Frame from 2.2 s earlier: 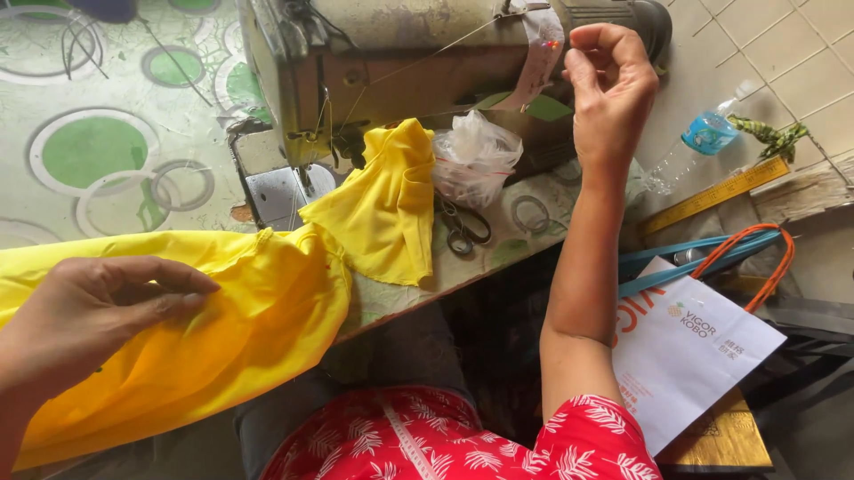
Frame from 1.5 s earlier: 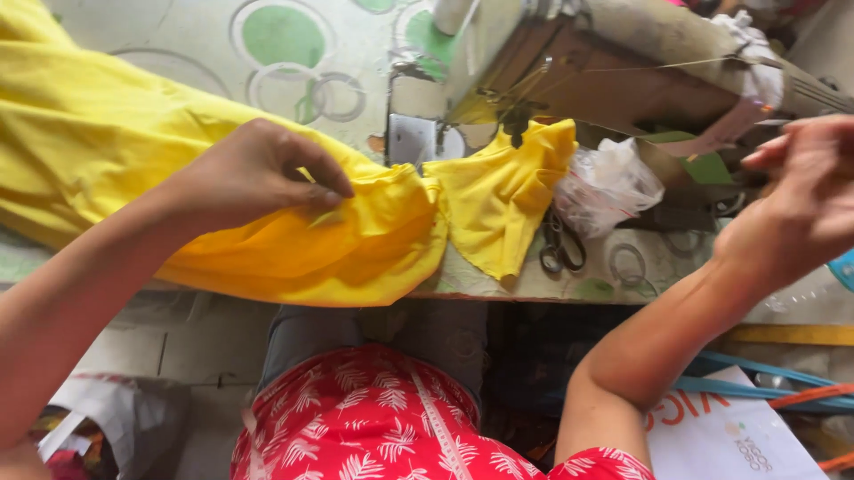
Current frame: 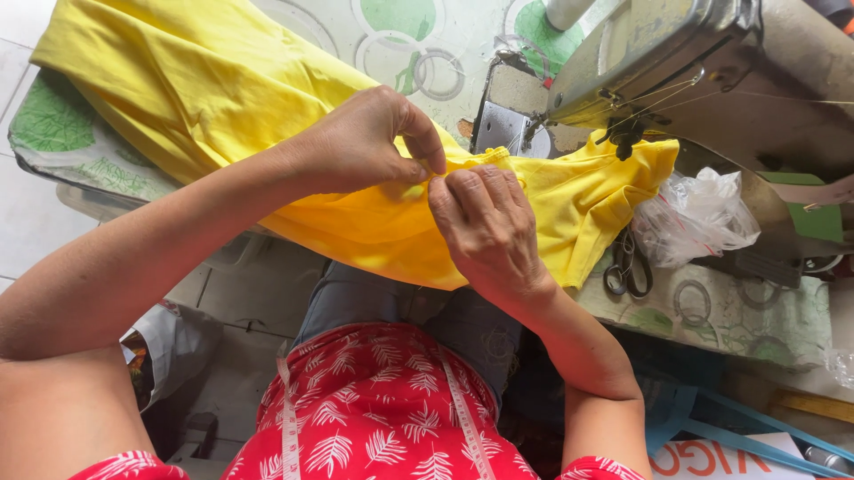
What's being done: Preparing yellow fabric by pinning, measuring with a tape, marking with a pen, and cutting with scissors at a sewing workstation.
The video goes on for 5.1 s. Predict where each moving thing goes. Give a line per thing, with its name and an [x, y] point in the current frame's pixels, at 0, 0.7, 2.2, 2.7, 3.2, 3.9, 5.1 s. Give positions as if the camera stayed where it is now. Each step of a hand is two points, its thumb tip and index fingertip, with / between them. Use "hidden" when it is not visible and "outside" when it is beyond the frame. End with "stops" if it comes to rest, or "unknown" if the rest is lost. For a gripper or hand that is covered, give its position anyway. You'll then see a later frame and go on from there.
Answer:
large yellow fabric garment: [274, 133] [300, 119] [300, 129] [291, 145] [315, 151] [308, 169] [300, 180]
left hand: [418, 171]/[442, 173] [418, 171]/[439, 160] [413, 220]/[427, 197] [364, 273]/[379, 265] [316, 212]/[334, 180] [354, 261]/[323, 247] [433, 240]/[423, 219]
right hand: [447, 183]/[439, 182] [439, 185]/[438, 185] [510, 139]/[510, 123] [446, 190]/[409, 202] [449, 176]/[449, 156] [452, 213]/[449, 197] [452, 234]/[456, 225]

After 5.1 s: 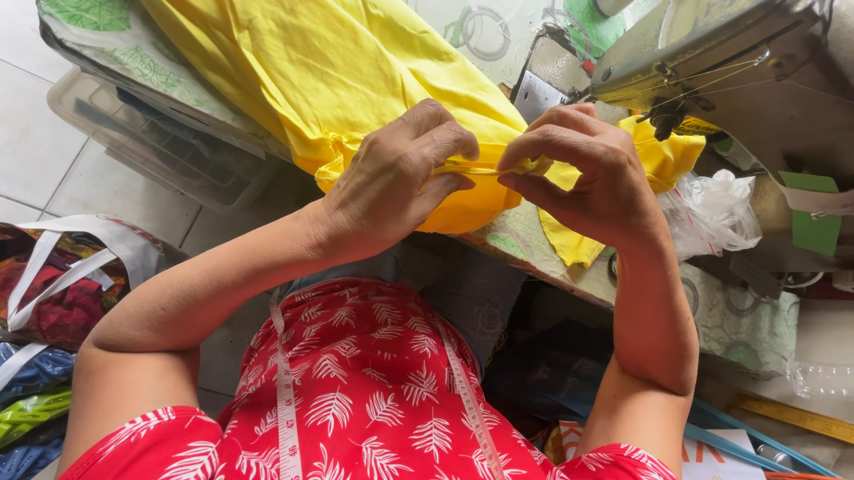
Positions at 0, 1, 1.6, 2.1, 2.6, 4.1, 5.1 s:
large yellow fabric garment: [354, 93] [362, 83] [338, 74] outside outside [398, 23] [426, 26]
left hand: [472, 181]/[469, 155] [490, 169]/[487, 167] outside unknown
right hand: [495, 175]/[503, 165] [497, 168]/[507, 153] [445, 109]/[463, 65] outside unknown

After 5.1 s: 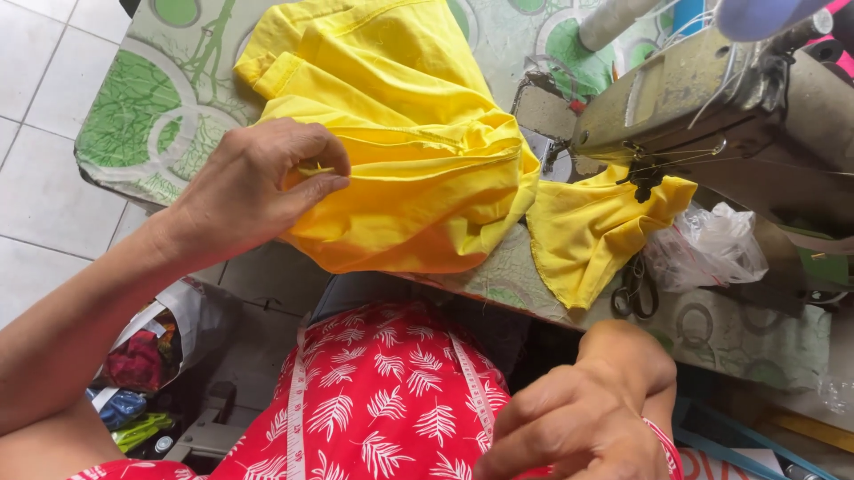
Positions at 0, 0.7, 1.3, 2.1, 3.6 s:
large yellow fabric garment: [394, 140] [399, 137] [382, 133] [384, 138] [383, 172]
left hand: [339, 178]/[338, 174] [366, 169]/[362, 159] [365, 168]/[367, 158] [364, 175]/[364, 173] [424, 166]/[429, 152]
right hand: outside/[513, 479] [530, 324]/[489, 302] [425, 179]/[433, 171] [432, 173]/[444, 169] [436, 160]/[449, 155]

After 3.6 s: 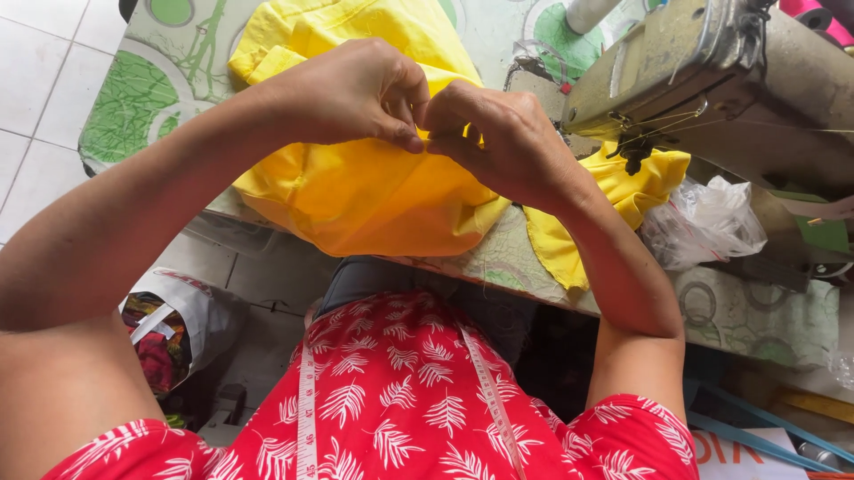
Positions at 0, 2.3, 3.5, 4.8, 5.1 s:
large yellow fabric garment: [374, 153] [410, 130] [373, 139] stops
left hand: [414, 147]/[418, 133] [415, 165]/[414, 170] [404, 150]/[403, 153] [397, 171]/[416, 140] [396, 175]/[419, 138]
right hand: [425, 139]/[437, 133] outside/[795, 254] [437, 163]/[420, 153] [427, 155]/[422, 160] [426, 163]/[421, 169]

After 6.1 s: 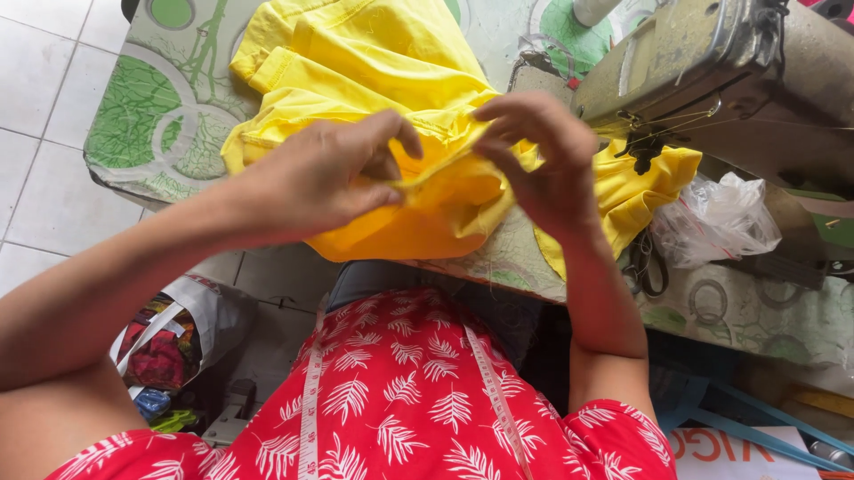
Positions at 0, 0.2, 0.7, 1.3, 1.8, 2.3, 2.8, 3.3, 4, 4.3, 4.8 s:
large yellow fabric garment: [374, 120] [378, 132] [376, 145] [373, 127] [377, 120] [379, 129] [369, 123] [374, 121] stops
left hand: [397, 203]/[411, 163] [373, 244]/[385, 233] [285, 260]/[302, 273] [213, 95]/[247, 105] [327, 99]/[344, 92] [402, 96]/[408, 83] [379, 98]/[387, 87] [371, 117]/[379, 89] [373, 119]/[366, 110] [368, 109]/[362, 112] [368, 105]/[357, 112]
right hand: [471, 141]/[479, 119] [454, 109]/[452, 102] [450, 64]/[429, 67] [512, 70]/[497, 63] [475, 76]/[471, 62] [445, 103]/[442, 89] [440, 105]/[432, 94] [439, 101]/[438, 92] [454, 98]/[457, 88] [454, 101]/[455, 93] [460, 92]/[462, 94]

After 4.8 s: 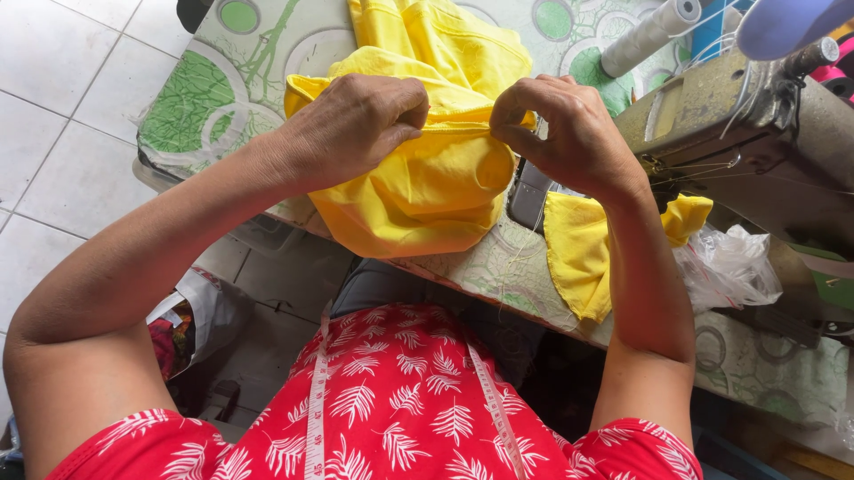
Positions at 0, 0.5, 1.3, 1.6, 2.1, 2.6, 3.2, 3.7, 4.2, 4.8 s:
large yellow fabric garment: [420, 140] [417, 142] [422, 145] [432, 144] [424, 138] [436, 131] [449, 127] [443, 138] [436, 133] [434, 137]
left hand: [413, 126]/[404, 130] [419, 131]/[413, 128] [431, 127]/[427, 128] [433, 133]/[424, 135] [394, 136]/[389, 136] [410, 136]/[404, 140] [445, 142]/[434, 154] [459, 140]/[445, 150] [450, 135]/[442, 148] [451, 130]/[443, 139]
right hand: [499, 124]/[502, 126] [487, 134]/[487, 122] [491, 120]/[493, 125] [517, 151]/[513, 127] outside outside outside [544, 180]/[516, 174] [490, 157]/[475, 150] [463, 154]/[458, 145]

